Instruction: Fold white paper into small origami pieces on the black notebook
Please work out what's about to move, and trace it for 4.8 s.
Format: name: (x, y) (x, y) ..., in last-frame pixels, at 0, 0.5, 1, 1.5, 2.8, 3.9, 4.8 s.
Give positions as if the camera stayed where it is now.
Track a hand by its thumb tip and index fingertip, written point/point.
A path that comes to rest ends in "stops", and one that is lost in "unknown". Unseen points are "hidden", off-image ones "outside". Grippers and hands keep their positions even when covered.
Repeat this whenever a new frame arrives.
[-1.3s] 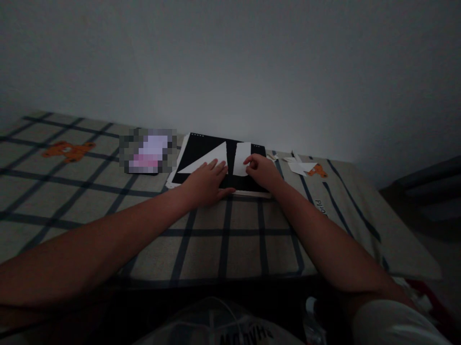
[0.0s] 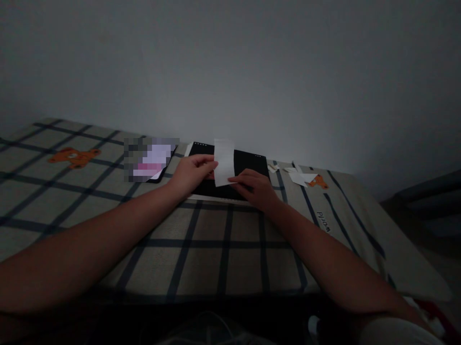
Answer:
small white paper strip: (224, 163) (234, 170) (233, 173) (230, 175) (231, 170) stops
left hand: (219, 163)/(219, 160) (227, 172)/(227, 175) (228, 177)/(224, 179) (225, 175)/(221, 176) (223, 168)/(223, 172) (226, 174)/(221, 177) (227, 171)/(227, 164)
right hand: (233, 185)/(227, 184) (240, 171)/(244, 172) (241, 169)/(242, 166) (241, 171)/(241, 172) (242, 170)/(242, 172) (243, 169)/(243, 170) (239, 172)/(241, 174)

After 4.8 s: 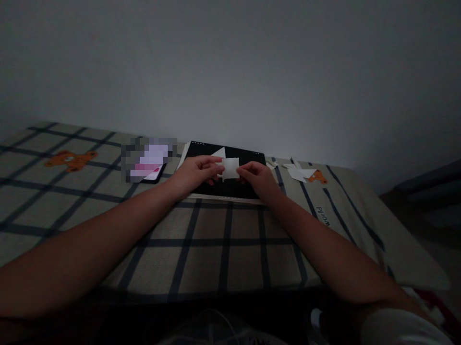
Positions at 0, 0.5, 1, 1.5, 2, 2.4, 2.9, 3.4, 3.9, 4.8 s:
small white paper strip: (230, 169) (222, 174) (225, 173) (223, 173) (227, 173) stops
left hand: (225, 169)/(225, 162) (228, 175)/(219, 174) (228, 173)/(219, 177) (228, 176)/(219, 176) (227, 173)/(222, 173) (227, 173)/(221, 174) (226, 168)/(225, 169) (227, 174)/(224, 174) (227, 174)/(225, 175) (225, 171)/(226, 165)
right hand: (237, 170)/(239, 172) (228, 177)/(227, 179) (231, 175)/(231, 177) (228, 179)/(226, 180) (233, 174)/(232, 176) (232, 175)/(232, 174) (232, 175)/(232, 174) (234, 172)/(234, 172) (234, 173)/(234, 172) (238, 177)/(229, 176)

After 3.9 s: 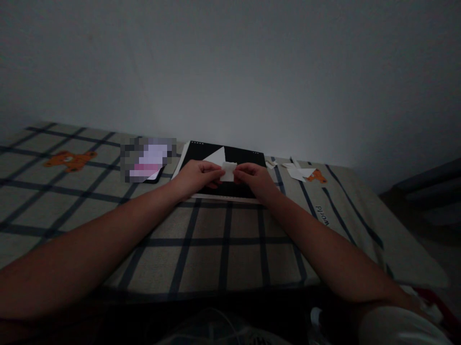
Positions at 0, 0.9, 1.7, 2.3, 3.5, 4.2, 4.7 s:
small white paper strip: (228, 172) (226, 174) (227, 178) (226, 182) (228, 173) (244, 163) (272, 160)
left hand: (227, 174)/(225, 175) (225, 171)/(225, 165) (225, 176)/(227, 171) (225, 177)/(227, 181) (224, 174)/(220, 183) (225, 181)/(229, 178) (215, 175)/(214, 163)
right hand: (233, 173)/(233, 172) (237, 177)/(229, 176) (227, 177)/(227, 179) (228, 180)/(228, 185) (231, 175)/(232, 173) (250, 164)/(247, 166) (275, 165)/(276, 167)

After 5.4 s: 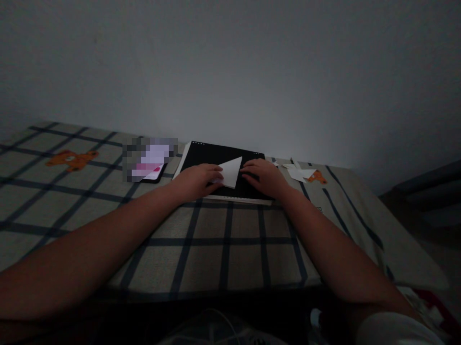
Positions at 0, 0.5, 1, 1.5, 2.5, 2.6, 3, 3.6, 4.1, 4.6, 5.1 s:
large white folded paper triangle: (230, 172) (228, 178) (228, 179) (228, 180) (230, 186) (230, 186) (228, 184) (227, 184) (227, 183) (228, 183) (228, 179)
left hand: (221, 185)/(222, 180) (223, 185)/(222, 178) (221, 186)/(223, 178) (222, 189)/(225, 176) (227, 196)/(231, 178) (228, 196)/(231, 178) (226, 196)/(227, 176) (227, 196)/(224, 173) (228, 196)/(219, 171) (229, 196)/(219, 170) (224, 189)/(228, 175)
right hand: (244, 176)/(241, 172) (246, 178)/(239, 175) (248, 175)/(242, 177) (249, 176)/(242, 177) (239, 182)/(234, 182) (238, 182)/(232, 181) (238, 182)/(232, 180) (239, 182)/(232, 179) (242, 184)/(234, 180) (256, 184)/(257, 189) (251, 180)/(243, 176)

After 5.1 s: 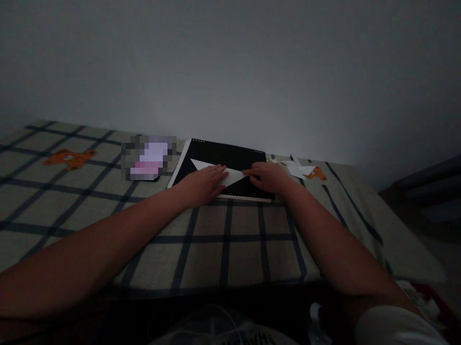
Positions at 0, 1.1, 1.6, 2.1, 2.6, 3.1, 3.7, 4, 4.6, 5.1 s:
left hand: (224, 187)/(227, 172) (225, 187)/(224, 174) (226, 186)/(212, 167) (228, 185)/(219, 163) (226, 182)/(224, 163) (221, 178)/(223, 163) (222, 172)/(223, 155) (218, 177)/(223, 167) (214, 189)/(220, 186) (223, 181)/(225, 181)
right hand: (251, 178)/(243, 173) (238, 178)/(235, 175) (239, 179)/(235, 174) (236, 185)/(234, 176) (235, 190)/(234, 181) (233, 191)/(233, 183) (238, 175)/(238, 178) (239, 173)/(240, 177) (247, 170)/(249, 174) (243, 179)/(239, 181)

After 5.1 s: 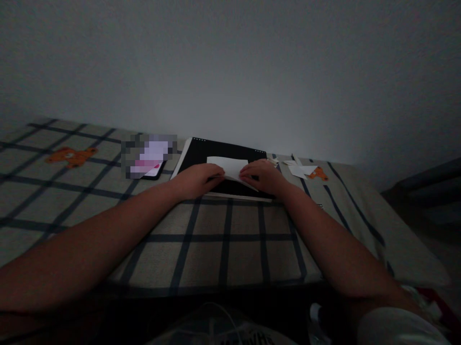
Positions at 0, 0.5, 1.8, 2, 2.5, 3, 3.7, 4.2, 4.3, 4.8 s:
large white folded paper triangle: (230, 169) (230, 173) (229, 176) (229, 176) stops
left hand: (223, 179)/(225, 180) (221, 172)/(220, 150) (227, 181)/(228, 178) (226, 179)/(224, 177) (223, 182)/(226, 177) (226, 184)/(228, 176) stops
right hand: (243, 178)/(239, 180) (244, 185)/(242, 185) (238, 180)/(233, 173) (237, 180)/(232, 174) (238, 181)/(231, 174) (240, 177)/(233, 174) (240, 175)/(232, 174) (237, 180)/(231, 179) (235, 183)/(231, 182) (233, 185)/(230, 183)

